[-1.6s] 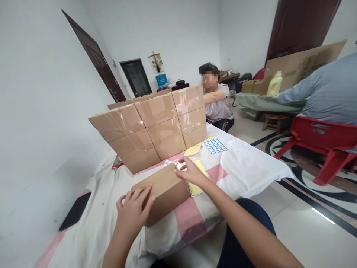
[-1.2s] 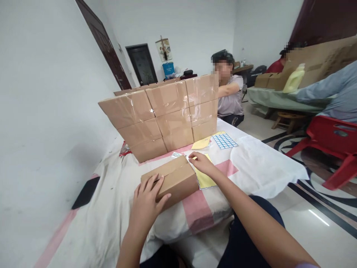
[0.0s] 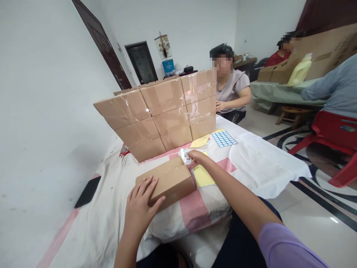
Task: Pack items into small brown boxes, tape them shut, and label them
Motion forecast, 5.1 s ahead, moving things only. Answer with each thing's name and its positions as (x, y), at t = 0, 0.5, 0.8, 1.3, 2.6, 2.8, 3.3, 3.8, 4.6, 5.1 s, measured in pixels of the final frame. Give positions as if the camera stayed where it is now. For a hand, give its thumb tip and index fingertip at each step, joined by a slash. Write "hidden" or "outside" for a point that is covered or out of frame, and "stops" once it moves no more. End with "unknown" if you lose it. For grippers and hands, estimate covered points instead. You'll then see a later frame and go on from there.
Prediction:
right hand: (183, 156)/(185, 159) (181, 156)/(183, 158) (180, 157)/(182, 159) (181, 158)/(182, 160) (184, 163)/(191, 158) (186, 163)/(190, 158) (185, 161)/(190, 158) (185, 162)/(189, 160) (187, 166)/(188, 163) (193, 151)/(197, 152)

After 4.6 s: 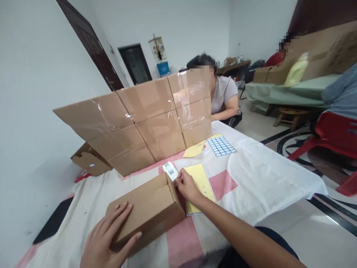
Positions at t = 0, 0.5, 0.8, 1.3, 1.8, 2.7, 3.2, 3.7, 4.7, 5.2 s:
small brown cardboard box: (148, 211) (151, 215) (158, 210) (152, 206) (142, 208) (152, 206) (162, 191) (282, 125) (229, 117) (217, 120)
left hand: (136, 230)/(131, 205) (134, 229)/(132, 207) (150, 205)/(150, 189) (131, 214)/(130, 221) (124, 205)/(122, 213) (140, 196)/(138, 189) unknown
right hand: (178, 182)/(179, 179) (183, 167)/(189, 167) (182, 185)/(189, 187) (165, 200)/(160, 181) (164, 195)/(153, 195) (162, 199)/(152, 196) (168, 229)/(157, 187) (259, 171)/(258, 141) (227, 126)/(235, 116) (179, 200)/(172, 187)

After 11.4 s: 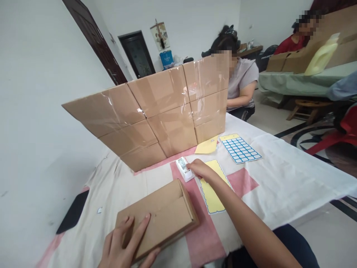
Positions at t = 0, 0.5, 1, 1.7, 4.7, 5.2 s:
right hand: (186, 167)/(191, 169) (185, 166)/(188, 169) (187, 165)/(188, 170) (184, 175)/(179, 173) (188, 175)/(189, 178) (187, 176)/(190, 179)

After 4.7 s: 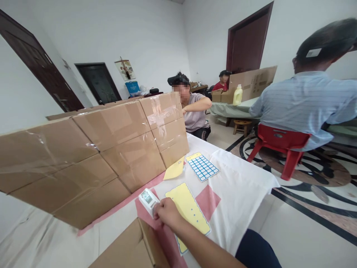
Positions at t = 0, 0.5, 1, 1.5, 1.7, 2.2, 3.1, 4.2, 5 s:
sheet of blue-bordered labels: (202, 166) (202, 166) (202, 166) (202, 166) (202, 166) (202, 166) (202, 166) (201, 164) (201, 188)
right hand: (155, 208)/(157, 212) (155, 210)/(158, 213) (168, 246)/(168, 244) outside outside/(114, 262) outside/(109, 265) outside (201, 162)/(203, 163) (209, 163)/(211, 172)

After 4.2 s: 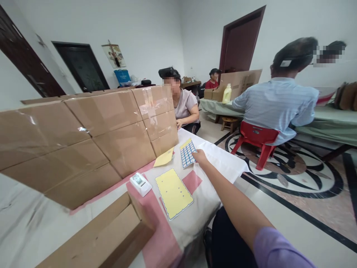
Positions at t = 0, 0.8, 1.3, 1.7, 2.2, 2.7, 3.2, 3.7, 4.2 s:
sheet of blue-bordered labels: (188, 153) (186, 170) (184, 158) (188, 158) (189, 157) (194, 157) (189, 155) stops
small label sticker: hidden hidden hidden hidden (176, 165) (174, 167) (174, 171) (175, 163) (138, 191)
left hand: (176, 237)/(173, 219) (174, 161)/(178, 155) (182, 164)/(179, 162) (181, 167)/(183, 163) (175, 164)/(179, 167) (175, 164)/(178, 166) (176, 164)/(178, 168) (150, 234)/(151, 230) outside
right hand: (188, 151)/(190, 152) (193, 150)/(195, 158) (184, 161)/(184, 160) (185, 163)/(188, 165) (191, 162)/(189, 162) (202, 159)/(204, 155) (192, 156)/(189, 151) (177, 164)/(178, 166) (140, 195)/(139, 195)

